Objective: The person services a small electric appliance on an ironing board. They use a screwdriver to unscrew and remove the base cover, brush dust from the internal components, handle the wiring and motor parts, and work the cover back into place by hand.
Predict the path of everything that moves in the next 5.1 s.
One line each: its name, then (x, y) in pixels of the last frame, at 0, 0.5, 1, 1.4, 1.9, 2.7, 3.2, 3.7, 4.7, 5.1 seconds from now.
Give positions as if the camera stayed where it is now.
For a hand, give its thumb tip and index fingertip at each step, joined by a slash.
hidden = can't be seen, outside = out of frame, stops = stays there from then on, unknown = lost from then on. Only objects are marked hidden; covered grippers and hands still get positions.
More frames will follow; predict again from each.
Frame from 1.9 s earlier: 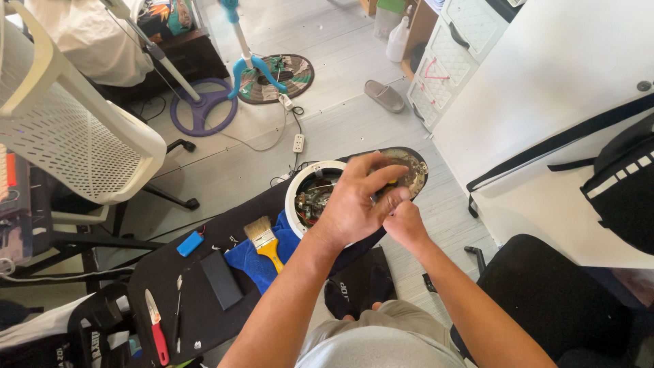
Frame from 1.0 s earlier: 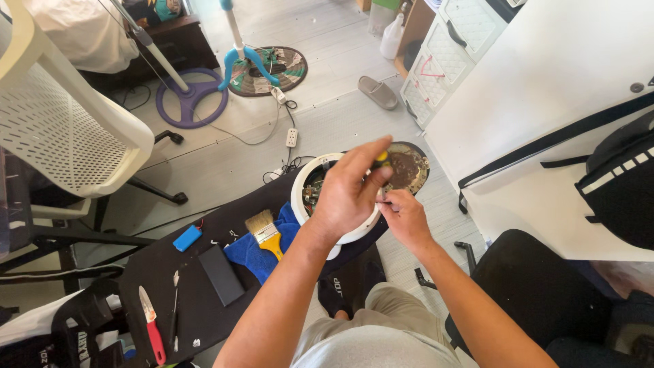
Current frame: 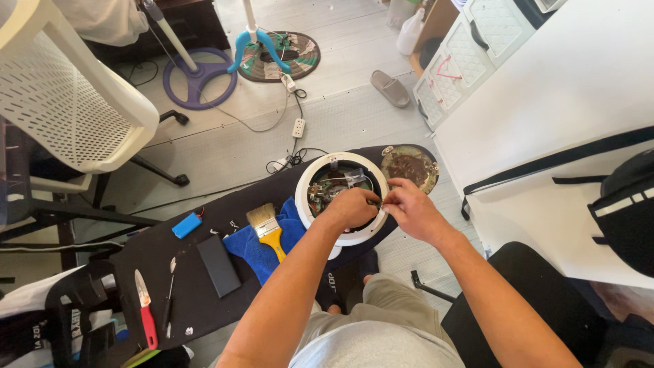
yellow-handled screwdriver: (347, 187) (347, 195) (323, 160) (323, 175) (304, 224) (299, 236) (315, 235) (312, 237) (307, 238) (306, 243)
round metal base cover: (409, 169) (409, 169) (408, 173) (412, 172) (371, 181) (343, 205) (353, 203) (349, 202) (345, 205) (343, 206)
left hand: (377, 208)/(385, 200) (364, 182)/(358, 171) (347, 144)/(336, 152) (344, 162)/(331, 162) (331, 165)/(325, 163) (320, 226)/(300, 214) (334, 226)/(314, 214) (331, 227)/(310, 217) (326, 230)/(306, 218) (326, 231)/(305, 220)
right hand: (383, 206)/(387, 200) (385, 209)/(388, 197) (424, 174)/(444, 168) (427, 175)/(424, 179) (422, 175)/(420, 168) (386, 200)/(376, 190) (395, 190)/(384, 179) (389, 187)/(378, 176) (380, 222)/(383, 197) (384, 227)/(385, 200)

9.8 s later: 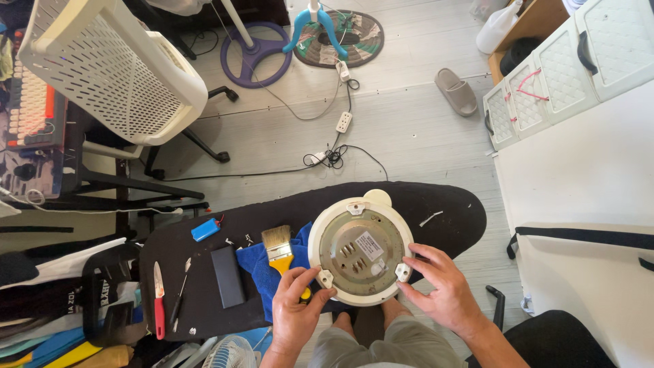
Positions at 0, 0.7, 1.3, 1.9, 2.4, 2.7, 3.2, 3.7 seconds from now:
yellow-handled screwdriver: (305, 293) (299, 284) (356, 276) (378, 265) (382, 263) (409, 281) (419, 280) (429, 280)
round metal base cover: (360, 251) (363, 247) (432, 216) (438, 222) stops
left hand: (333, 292)/(317, 270) (327, 279)/(313, 256) (381, 278)/(376, 264) (399, 268)/(394, 257) (401, 267)/(398, 256) (427, 286)/(435, 275) (443, 299)/(465, 266) (446, 307)/(453, 265)
right hand: (402, 285)/(405, 260) (403, 282)/(411, 257) (430, 239)/(445, 228) (397, 285)/(404, 270) (395, 282)/(401, 269) (397, 282)/(404, 270) (403, 273)/(410, 265) (409, 266)/(413, 260)

